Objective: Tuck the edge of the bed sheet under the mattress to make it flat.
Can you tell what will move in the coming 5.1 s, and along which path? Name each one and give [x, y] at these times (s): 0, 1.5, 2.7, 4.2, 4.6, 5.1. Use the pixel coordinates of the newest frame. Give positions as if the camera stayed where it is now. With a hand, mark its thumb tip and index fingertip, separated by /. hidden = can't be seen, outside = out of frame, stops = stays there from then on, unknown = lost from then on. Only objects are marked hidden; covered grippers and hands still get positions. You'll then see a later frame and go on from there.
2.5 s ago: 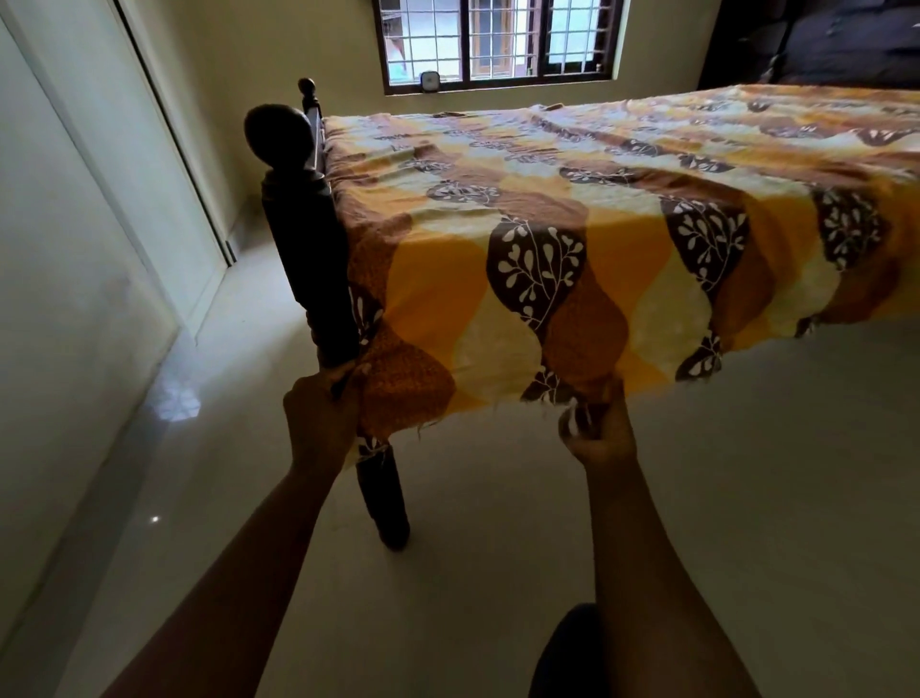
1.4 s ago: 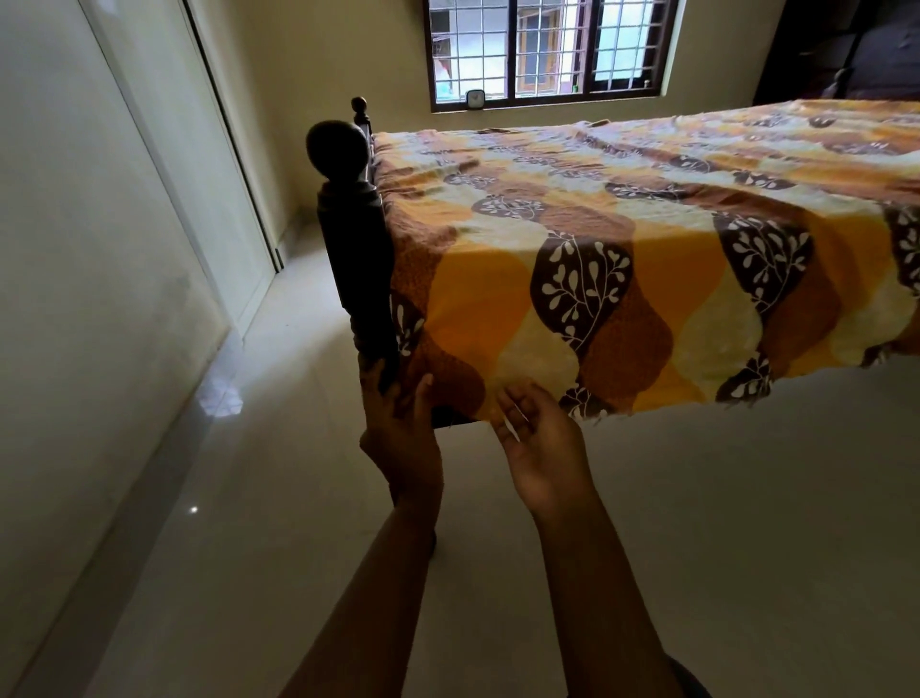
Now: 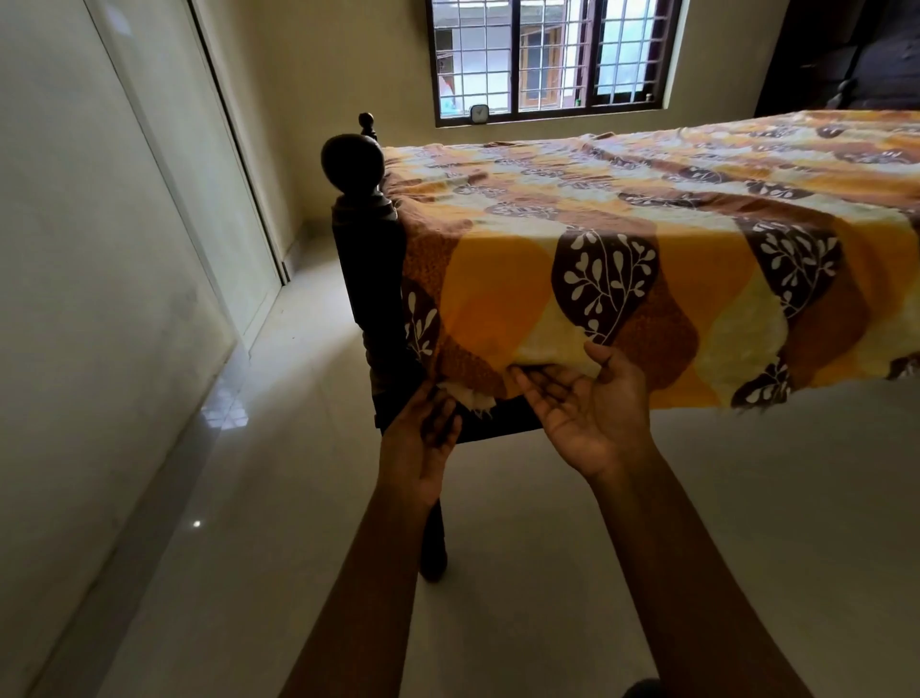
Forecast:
orange and brown patterned bed sheet: [654, 237] [655, 243] [701, 244] stops
left hand: [431, 398]/[439, 385] [395, 395]/[446, 373] [585, 405]/[564, 406] [495, 401]/[532, 384] [495, 401]/[525, 377] [490, 403]/[524, 383]
right hand: [578, 340]/[531, 345] [583, 343]/[539, 349] [667, 390]/[658, 397] [717, 373]/[622, 358] [668, 357]/[613, 341] [571, 402]/[549, 397]

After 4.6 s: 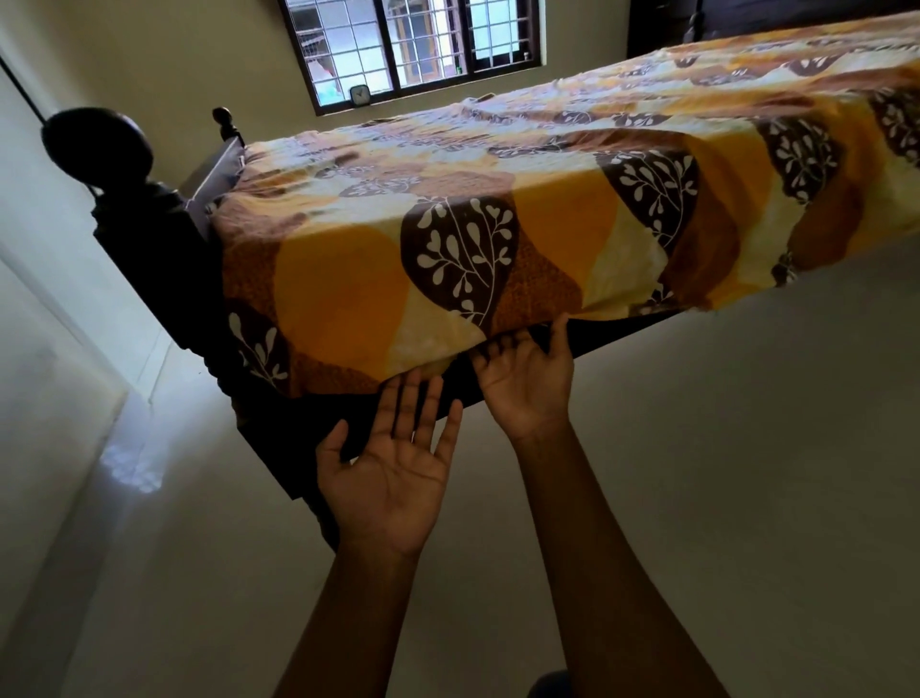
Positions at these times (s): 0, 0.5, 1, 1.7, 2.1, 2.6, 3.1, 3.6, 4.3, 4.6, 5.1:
orange and brown patterned bed sheet: [575, 187] [572, 188] [572, 189] [597, 159] [597, 159] [617, 173] [616, 139] [602, 175] [591, 184] [567, 200] [556, 202]
left hand: [356, 405]/[406, 366] [340, 411]/[405, 372] [331, 406]/[396, 380] [470, 419]/[490, 406] [631, 354]/[602, 371] [647, 312]/[625, 328] [625, 301]/[641, 302] [579, 307]/[610, 301] [581, 333]/[604, 312] [533, 324]/[558, 315] [503, 354]/[524, 360]
right hand: [555, 309]/[502, 304] [468, 380]/[443, 381] [473, 361]/[435, 345] [599, 408]/[577, 399] [710, 344]/[691, 353] [700, 297]/[700, 317] [686, 302]/[675, 303] [701, 305]/[682, 296] [707, 282]/[661, 282] [608, 327]/[594, 323] [618, 306]/[592, 301]

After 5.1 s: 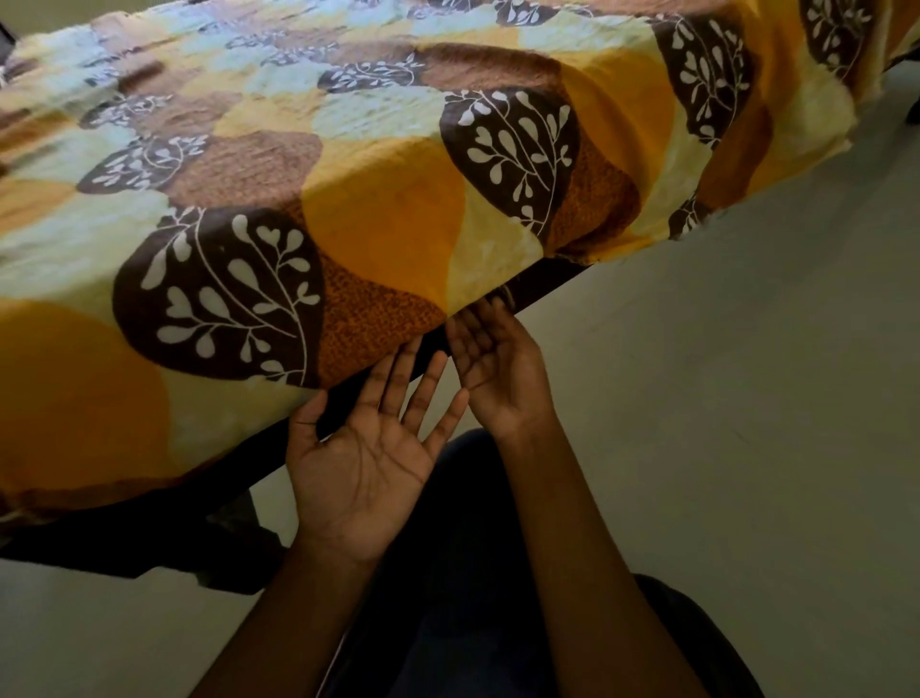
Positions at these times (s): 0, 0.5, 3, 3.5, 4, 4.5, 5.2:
orange and brown patterned bed sheet: [395, 173] [407, 156] hidden hidden outside outside [608, 30]
left hand: [347, 392]/[390, 374] [390, 383]/[429, 341] unknown
right hand: [491, 302]/[462, 295] [516, 306]/[488, 297] unknown

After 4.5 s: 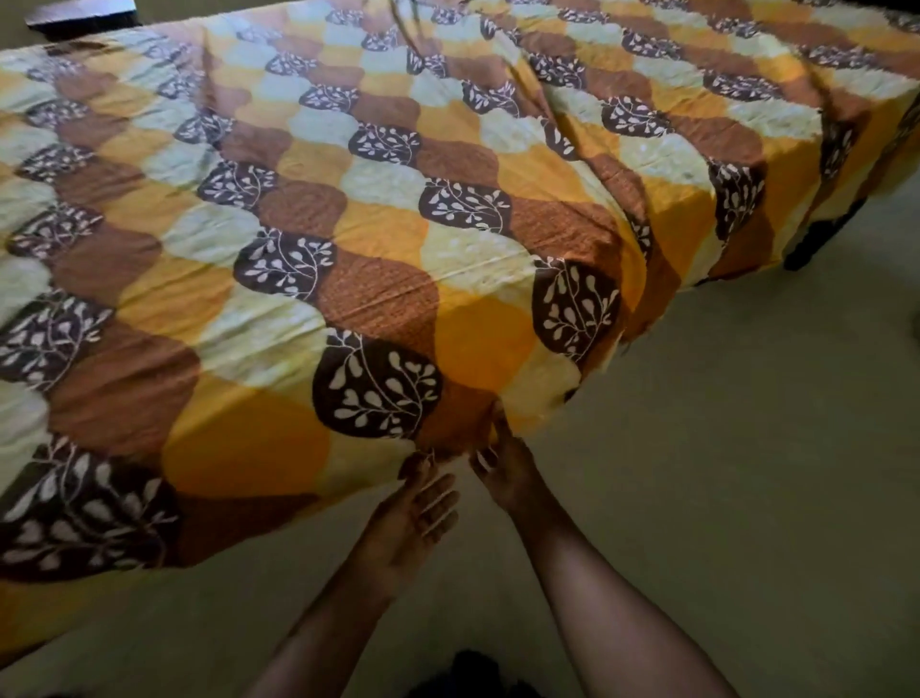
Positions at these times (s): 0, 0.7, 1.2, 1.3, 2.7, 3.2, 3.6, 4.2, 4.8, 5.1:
orange and brown patterned bed sheet: [388, 223] [355, 274] [394, 271] [398, 269] [429, 242] [436, 236] [445, 237] [415, 246] [415, 246] [343, 289]
left hand: [434, 471]/[449, 463] [410, 455]/[402, 457] [436, 420]/[462, 406] [432, 419]/[466, 404] [484, 417]/[501, 403] [476, 402]/[500, 387] [476, 401]/[494, 384] [405, 478]/[405, 468] [350, 514]/[345, 505] [361, 530]/[362, 528]
right hand: [489, 408]/[492, 421] [475, 420]/[477, 423] [498, 416]/[502, 438] [505, 415]/[511, 430] [530, 388]/[534, 383] [526, 373]/[529, 386] [568, 373]/[541, 358] [496, 431]/[479, 422] [400, 470]/[394, 460] [363, 464]/[372, 458]

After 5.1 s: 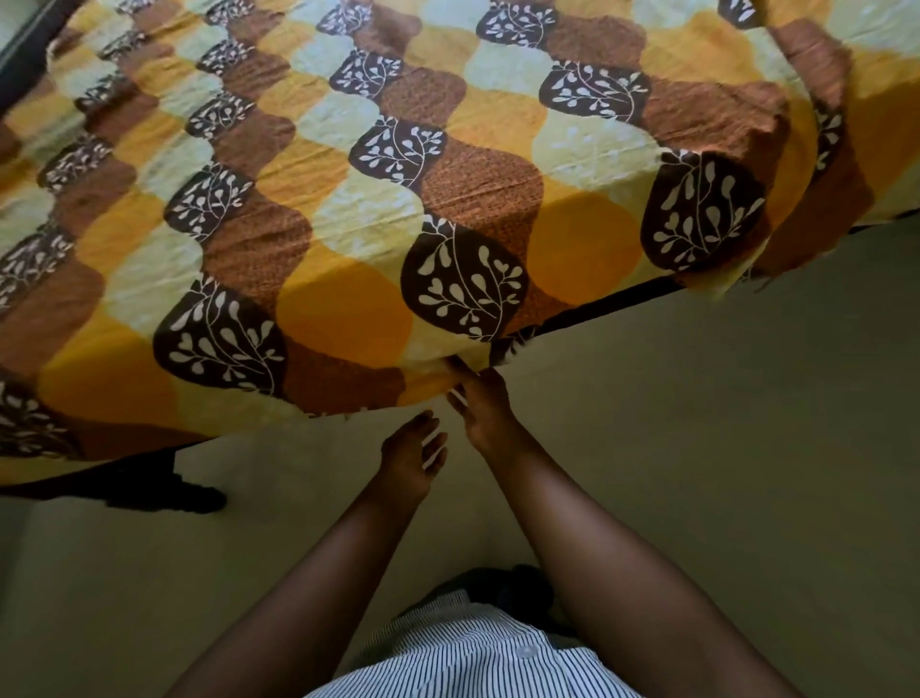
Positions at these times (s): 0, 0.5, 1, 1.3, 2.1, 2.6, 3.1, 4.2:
orange and brown patterned bed sheet: [446, 180] [434, 179] [424, 179] [419, 174] [393, 171] [374, 178] [342, 176] [692, 14]
left hand: [432, 416]/[435, 416] [374, 377]/[424, 357] [377, 382]/[419, 356] [379, 384]/[414, 359] [312, 368]/[367, 341] [221, 434]/[285, 389] [220, 442]/[287, 377] [766, 296]/[794, 281]
right hand: [442, 357]/[452, 355] [476, 359]/[468, 358] [510, 340]/[471, 324] [501, 314]/[460, 308] [475, 331]/[444, 332] [413, 366]/[391, 360] [412, 352]/[381, 352] [883, 294]/[865, 281]

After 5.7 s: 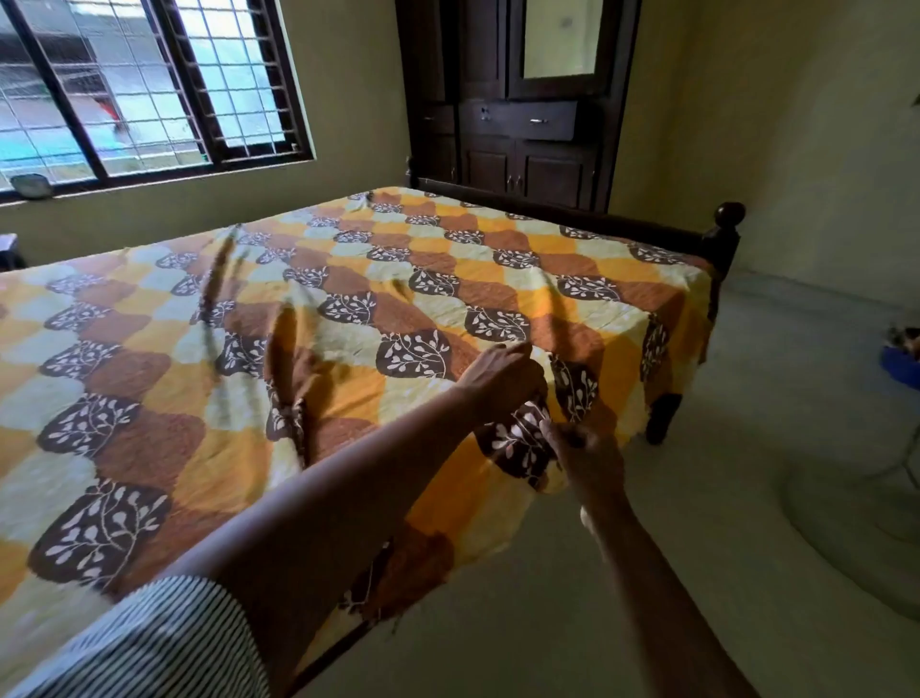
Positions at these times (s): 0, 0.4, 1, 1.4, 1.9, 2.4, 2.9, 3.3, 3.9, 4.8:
orange and brown patterned bed sheet: hidden [377, 349] [405, 355] [350, 402] [311, 450] [307, 454] [339, 442] [345, 441] [350, 436] [364, 430]

